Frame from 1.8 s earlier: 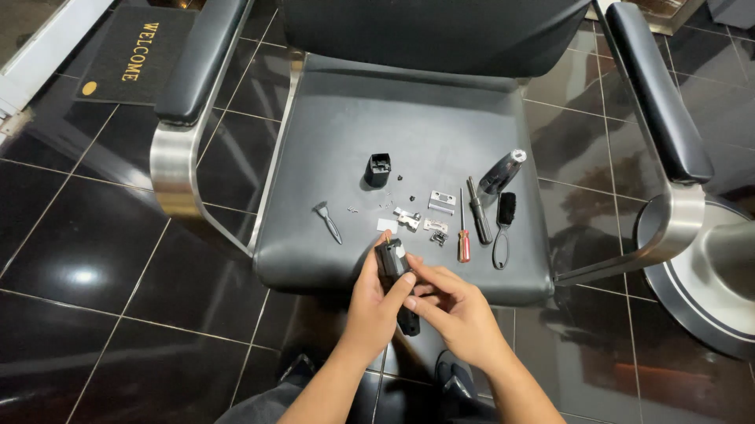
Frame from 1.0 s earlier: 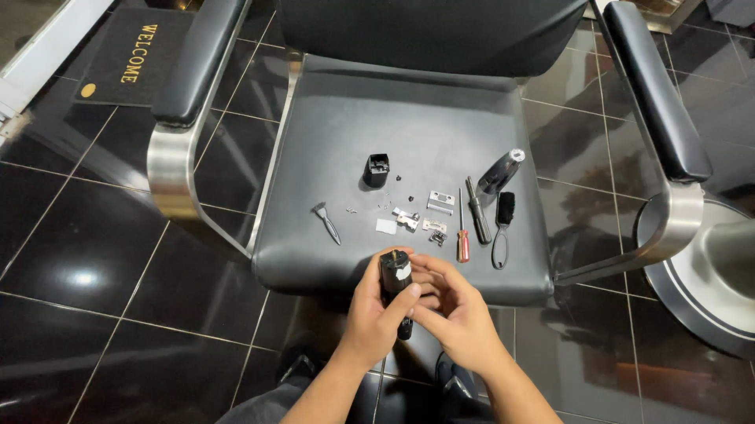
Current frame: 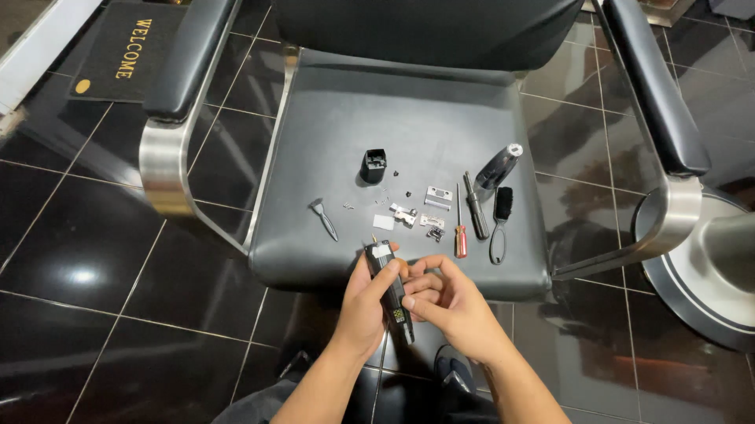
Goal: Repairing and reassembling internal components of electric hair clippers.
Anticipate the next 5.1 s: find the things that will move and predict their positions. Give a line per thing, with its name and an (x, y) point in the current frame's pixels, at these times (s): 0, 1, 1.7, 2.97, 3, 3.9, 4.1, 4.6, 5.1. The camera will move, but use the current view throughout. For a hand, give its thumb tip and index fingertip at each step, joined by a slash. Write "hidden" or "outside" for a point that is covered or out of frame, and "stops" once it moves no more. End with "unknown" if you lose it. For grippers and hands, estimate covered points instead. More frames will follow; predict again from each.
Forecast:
black hair clipper body: (389, 289) (378, 281) (372, 280) (341, 275) (340, 275) (323, 286) stops
left hand: (391, 263)/(396, 247) (378, 252)/(377, 234) (376, 252)/(370, 235) (342, 250)/(343, 229) (341, 250)/(342, 230) (322, 261)/(331, 249) (325, 262)/(333, 252) stops
right hand: (408, 302)/(413, 275) (399, 323)/(392, 324) (403, 318)/(391, 320) (390, 280)/(386, 275) (387, 279)/(385, 273) (356, 245)/(353, 214) (353, 238)/(354, 208) (352, 224)/(358, 205) (354, 227)/(358, 224)

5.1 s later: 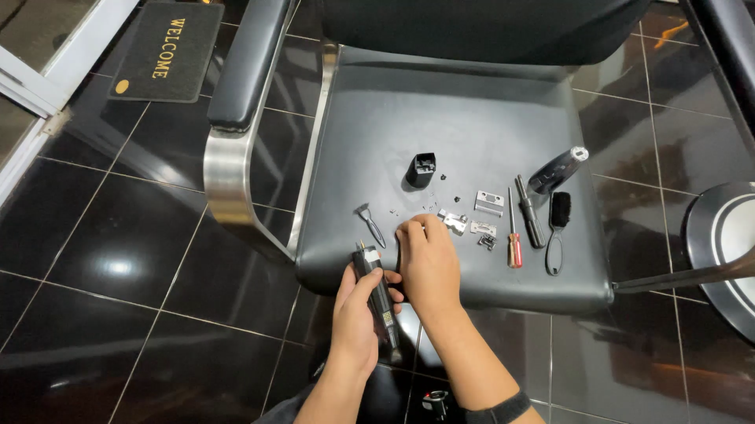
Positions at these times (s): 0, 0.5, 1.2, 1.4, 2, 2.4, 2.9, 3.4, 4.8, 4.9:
black hair clipper body: (376, 296) (398, 300) (457, 313) (456, 312) (455, 310) (454, 313) (453, 315) (451, 315) (452, 322) (451, 322)
left hand: (377, 270)/(383, 263) (397, 276)/(410, 258) (471, 302)/(476, 286) (471, 303)/(475, 286) (474, 304)/(475, 292) (472, 305)/(474, 297) (472, 303)/(475, 296) (468, 297)/(470, 292) (466, 297)/(476, 296) (466, 297)/(475, 297)
right hand: (401, 234)/(405, 232) (437, 237)/(437, 237) (487, 286)/(481, 280) (486, 286)/(481, 280) (484, 287)/(481, 282) (484, 287)/(481, 282) (482, 285)/(479, 283) (476, 283)/(472, 280) stops

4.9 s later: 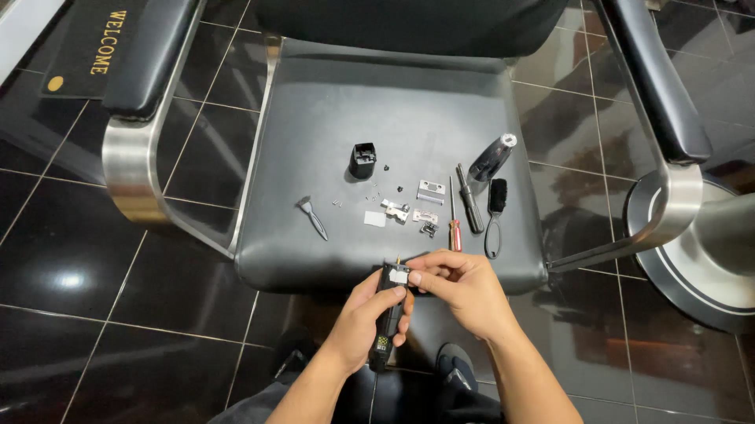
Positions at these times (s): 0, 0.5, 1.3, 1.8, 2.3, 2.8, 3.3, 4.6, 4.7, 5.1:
black hair clipper body: (388, 312) (390, 313) (386, 308) (389, 304) (390, 304) (389, 304) (389, 304) (384, 296) stops
red-handled screwdriver: (454, 220) (453, 221) (502, 243) (453, 282) (451, 281) (459, 273) (452, 273) (439, 283) (441, 283) (448, 283)
left hand: (401, 287)/(413, 286) (400, 283)/(414, 279) (399, 283)/(405, 274) (402, 285)/(407, 275) (404, 285)/(408, 274) (403, 286)/(408, 273) (404, 286)/(407, 276) (398, 281)/(397, 270) (400, 282)/(399, 272) (402, 282)/(400, 275)
right hand: (416, 276)/(410, 265) (443, 250)/(458, 235) (530, 246)/(531, 243) (470, 293)/(484, 275) (466, 289)/(479, 272) (477, 276)/(488, 262) (466, 277)/(482, 261) (438, 284)/(464, 278) (439, 281)/(463, 279) (459, 277)/(470, 272)

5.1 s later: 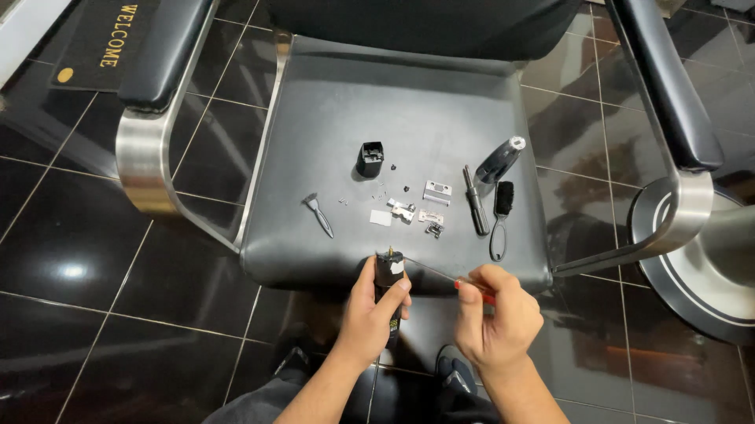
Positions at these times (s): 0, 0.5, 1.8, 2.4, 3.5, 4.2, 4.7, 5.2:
right hand: (465, 276)/(476, 271) (479, 277)/(481, 264) (472, 274)/(488, 258) (478, 287)/(472, 257) (475, 281)/(475, 258) (477, 273)/(474, 262) (464, 268)/(468, 268) (478, 280)/(475, 270)

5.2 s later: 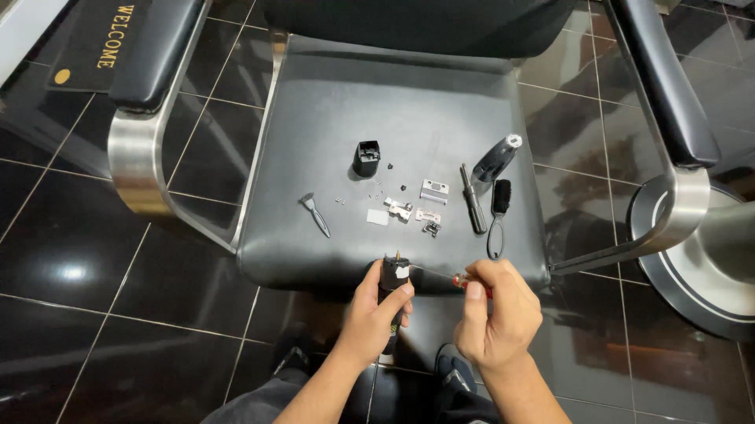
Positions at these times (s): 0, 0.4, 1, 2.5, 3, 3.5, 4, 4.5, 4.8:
black hair clipper body: (394, 300) (392, 299) (393, 299) (362, 293) (361, 290) (362, 290) (358, 290) stops
red-handled screwdriver: (455, 279) (455, 281) (456, 279) (404, 330) (402, 334) (398, 335) (398, 332) (403, 333) (403, 327)
left hand: (411, 287)/(412, 274) (410, 285)/(409, 278) (410, 285)/(410, 276) (320, 265)/(363, 267) (322, 265)/(364, 269) (324, 263)/(365, 267) (319, 263)/(360, 266) stops
right hand: (477, 278)/(474, 268) (473, 269)/(470, 263) (477, 278)/(474, 259) (413, 337)/(419, 332) (401, 350)/(409, 333) (383, 355)/(404, 343) (399, 358)/(408, 335) (393, 353)/(417, 330) (401, 342)/(417, 323)

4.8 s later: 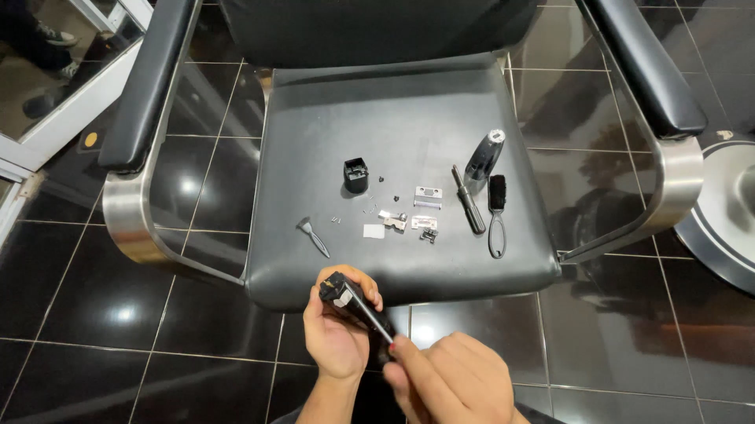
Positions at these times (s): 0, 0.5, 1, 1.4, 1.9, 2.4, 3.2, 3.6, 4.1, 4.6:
red-handled screwdriver: (390, 343) (399, 332) (400, 329) (399, 329) (399, 327) (397, 329) stops
right hand: (390, 358)/(403, 337) (403, 348)/(409, 327) (406, 343)/(414, 332) (405, 337)/(417, 340) (406, 347)/(420, 326) (406, 339)/(418, 339) (399, 340)/(424, 358) (397, 345)/(415, 330) (405, 349)/(418, 342) (403, 341)/(422, 354)

